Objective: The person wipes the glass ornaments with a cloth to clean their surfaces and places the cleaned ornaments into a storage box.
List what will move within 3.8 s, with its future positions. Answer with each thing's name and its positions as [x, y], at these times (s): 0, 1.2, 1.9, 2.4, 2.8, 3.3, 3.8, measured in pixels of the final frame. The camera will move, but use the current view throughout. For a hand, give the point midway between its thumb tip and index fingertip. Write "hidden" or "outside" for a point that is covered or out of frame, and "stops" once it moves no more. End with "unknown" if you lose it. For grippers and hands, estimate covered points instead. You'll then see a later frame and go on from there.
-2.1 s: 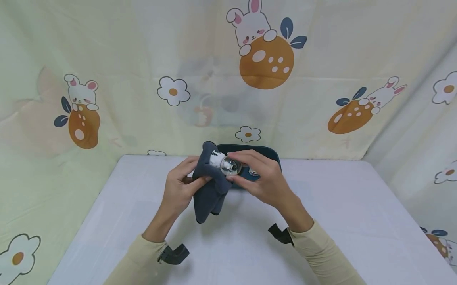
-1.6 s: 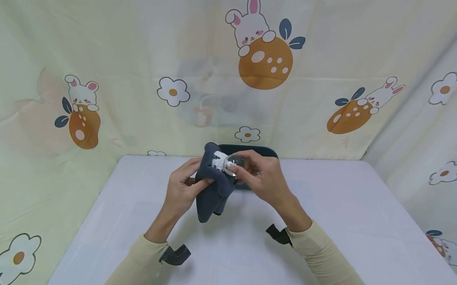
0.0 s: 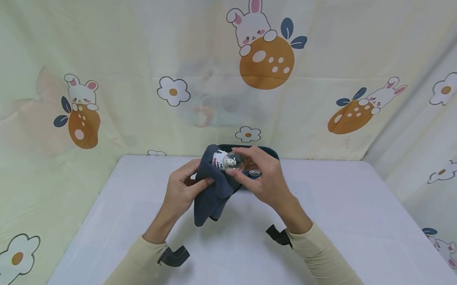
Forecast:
dark blue-gray cleaning cloth: [214, 186] [191, 191] [171, 197] [164, 203] [155, 205] [151, 204] [146, 199]
small glass snow globe with white base: [228, 162] [230, 162] [228, 164] [231, 165] [231, 167] [231, 169] [234, 170]
left hand: [221, 170] [198, 178] [180, 183] [173, 187] [165, 188] [163, 187] [159, 183]

